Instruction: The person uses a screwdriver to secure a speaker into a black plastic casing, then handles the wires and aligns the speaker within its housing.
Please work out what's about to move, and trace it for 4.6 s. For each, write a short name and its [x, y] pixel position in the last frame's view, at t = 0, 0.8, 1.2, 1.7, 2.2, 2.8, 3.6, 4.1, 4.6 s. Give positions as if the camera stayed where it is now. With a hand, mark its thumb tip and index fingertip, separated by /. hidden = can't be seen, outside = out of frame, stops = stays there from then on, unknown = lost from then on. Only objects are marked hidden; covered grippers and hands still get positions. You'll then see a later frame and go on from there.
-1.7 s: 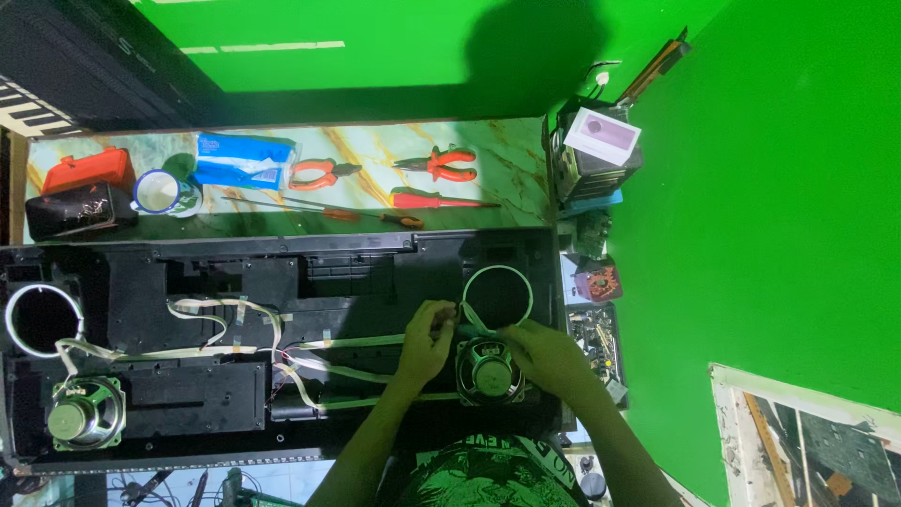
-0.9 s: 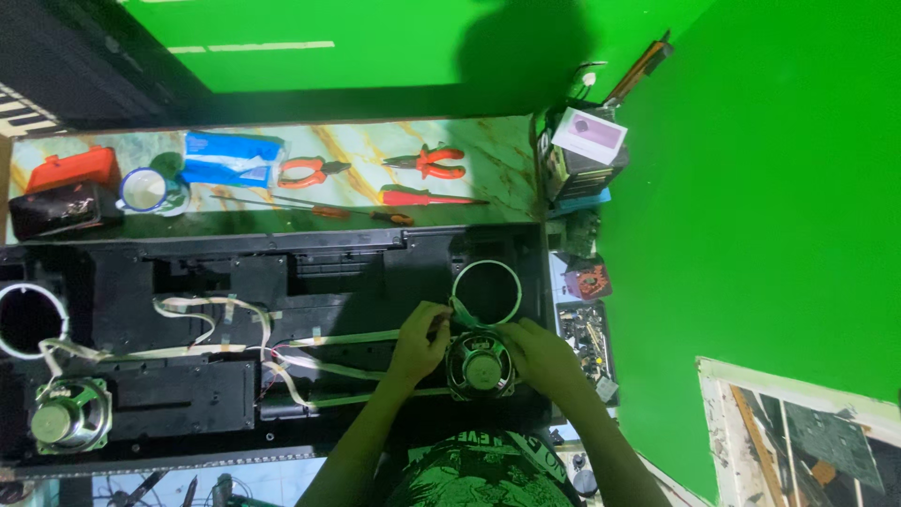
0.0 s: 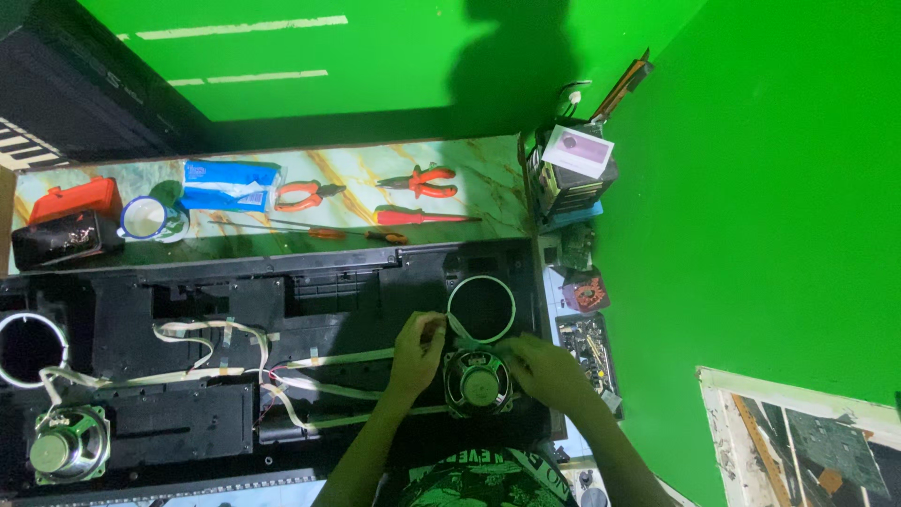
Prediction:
teal toothbrush-like tool: [474, 342] [470, 288] [473, 290] [478, 291] [483, 291] [470, 294] [466, 293] [470, 290] [461, 286]
left hand: [442, 329]/[442, 318] [441, 303]/[445, 291] [441, 305]/[445, 291] [442, 307]/[446, 292] [441, 305]/[445, 290] [441, 306]/[444, 292] [456, 306]/[450, 292] stops
right hand: [505, 359]/[499, 346] [506, 293]/[499, 282] [510, 295]/[501, 281] [512, 297]/[506, 286] [517, 300]/[512, 290] [504, 294]/[500, 285] [491, 290]/[492, 280] [488, 286]/[491, 280] [479, 277]/[484, 272]

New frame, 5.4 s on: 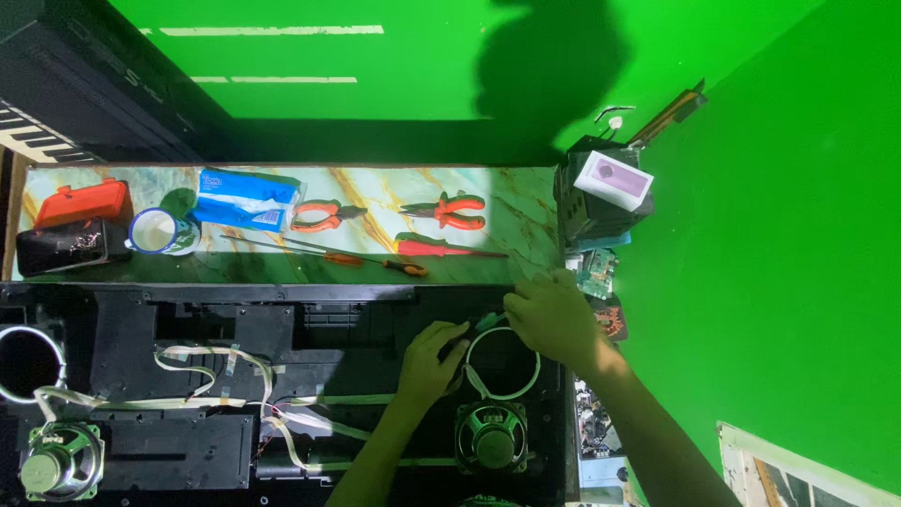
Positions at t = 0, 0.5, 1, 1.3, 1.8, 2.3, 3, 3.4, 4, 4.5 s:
teal toothbrush-like tool: [489, 321] [488, 318] [473, 307] [482, 295] [479, 301] [486, 294] [480, 309] [487, 303] [476, 312] [471, 319]
left hand: [465, 343]/[466, 324] [464, 344]/[465, 324] [465, 343]/[460, 320] [463, 343]/[453, 316] [465, 342]/[454, 314] [465, 335]/[459, 313] [469, 338]/[462, 318] [471, 336]/[461, 315] [469, 337]/[457, 314] [470, 346]/[454, 309]
right hand: [509, 313]/[515, 310] [503, 308]/[509, 302] [490, 297]/[493, 291] [501, 284]/[506, 274] [496, 289]/[502, 285] [504, 282]/[509, 274] [501, 303]/[506, 295] [515, 296]/[522, 290] [502, 307]/[507, 299] [493, 310]/[499, 303]

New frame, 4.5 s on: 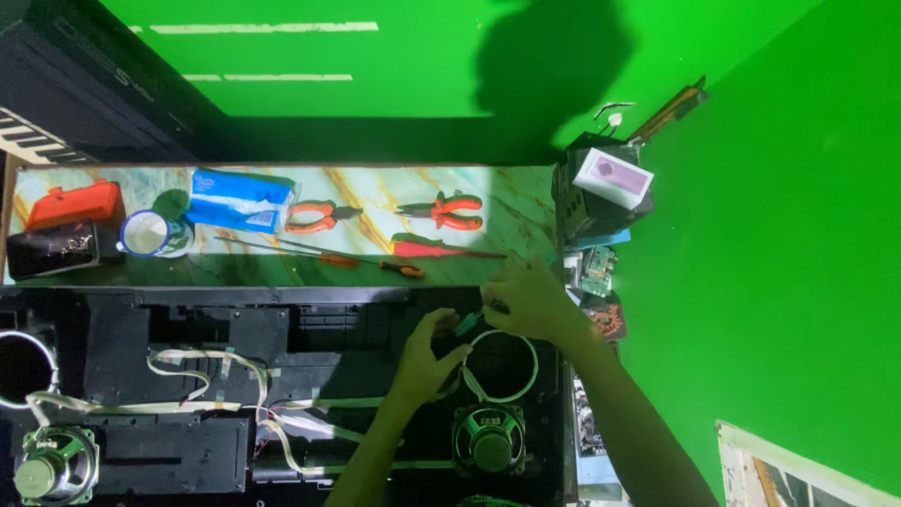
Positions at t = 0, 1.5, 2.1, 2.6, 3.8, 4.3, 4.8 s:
teal toothbrush-like tool: [469, 323] [474, 333] [483, 335] [493, 330] [500, 335] [498, 336] [498, 325]
left hand: [468, 349]/[452, 312] [461, 351]/[456, 318] [459, 357]/[457, 322] [463, 356]/[455, 329] [466, 361]/[456, 336] [468, 361]/[457, 336] [484, 340]/[480, 325]
right hand: [491, 313]/[496, 307] [487, 325]/[488, 310] [501, 327]/[508, 319] [520, 335]/[527, 337] [526, 349]/[528, 350] [528, 348]/[522, 333] [517, 317]/[516, 305]

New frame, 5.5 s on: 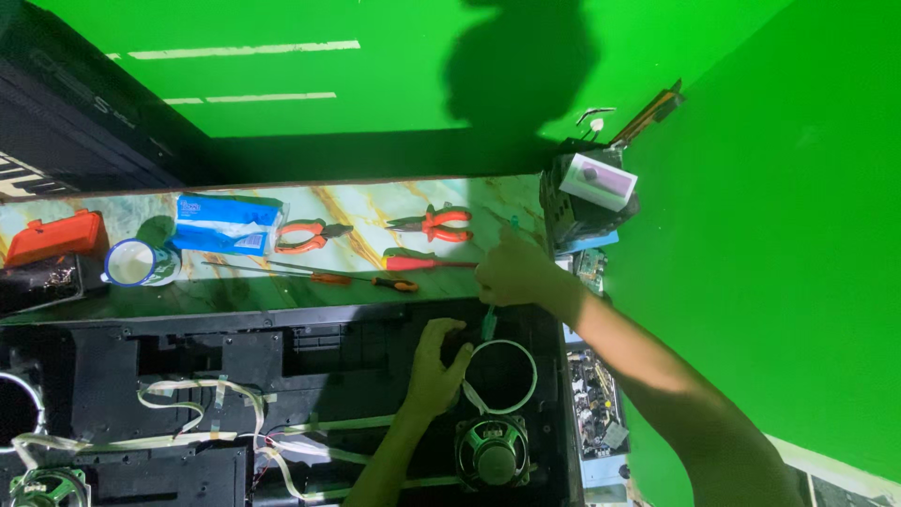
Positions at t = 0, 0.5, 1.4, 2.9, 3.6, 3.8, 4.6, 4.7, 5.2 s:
teal toothbrush-like tool: [490, 323] [484, 331] [474, 340] [477, 318] [472, 329] [478, 327] [479, 313] [473, 324] [479, 315]
right hand: [485, 293]/[496, 288] [479, 303]/[491, 296] [463, 309]/[475, 302] [471, 292]/[484, 288] [470, 298]/[484, 293] [476, 302]/[489, 293] [481, 286]/[493, 283] [473, 295]/[491, 292] [490, 288]/[501, 284]

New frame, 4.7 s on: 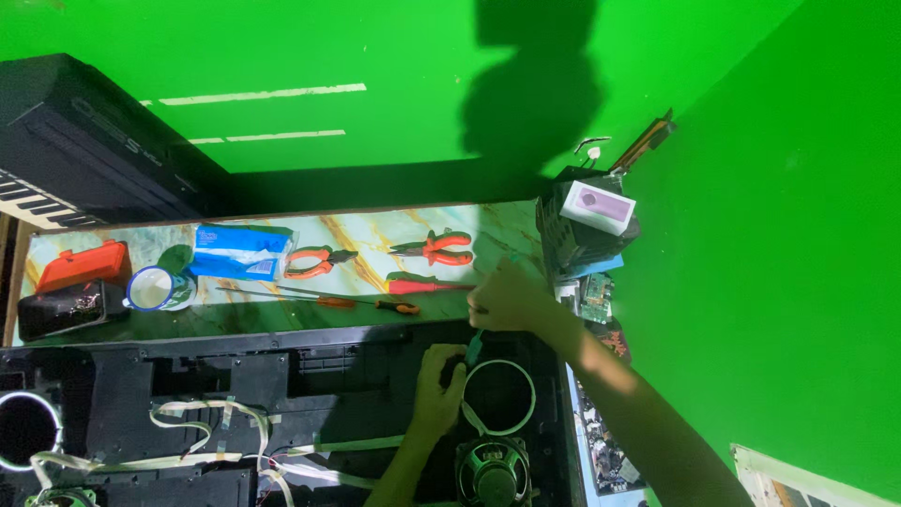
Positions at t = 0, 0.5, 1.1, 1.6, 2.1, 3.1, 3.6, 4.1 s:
teal toothbrush-like tool: [474, 345] [480, 336] [504, 341] [524, 342] [526, 357] [528, 355] [531, 380] [532, 415]
left hand: [461, 369]/[462, 351] [460, 367]/[462, 352] [459, 367]/[462, 352] [491, 383]/[492, 367] [500, 379]/[500, 355] [498, 382]/[494, 357] stops
right hand: [474, 316]/[492, 313] [490, 309]/[501, 305] [527, 321]/[542, 331] [550, 341]/[561, 342] [561, 377]/[560, 363] [561, 371]/[559, 371] [563, 388]/[566, 384] [563, 419]/[563, 414]

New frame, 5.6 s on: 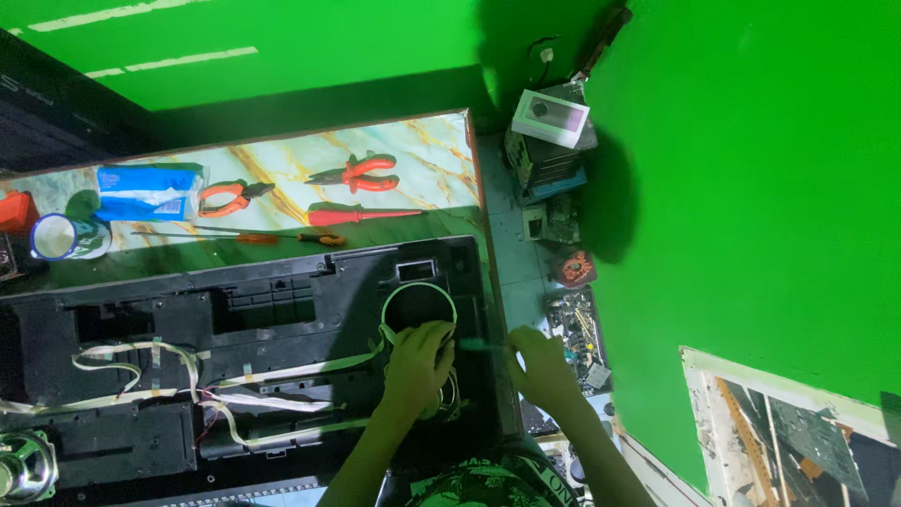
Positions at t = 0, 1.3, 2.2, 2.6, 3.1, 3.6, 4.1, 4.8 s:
teal toothbrush-like tool: [477, 345] [467, 313] [474, 296] [474, 287] [476, 292] [477, 295] [476, 302] [476, 285]
left hand: [451, 344]/[452, 324] [447, 337]/[448, 320] [456, 307]/[454, 291] stops
right hand: [510, 353]/[512, 347] [497, 326]/[486, 317] [507, 301]/[500, 292] [504, 290]/[500, 284] [506, 296]/[499, 288] [508, 293]/[505, 289] [506, 303]/[507, 299] [508, 284]/[501, 280]

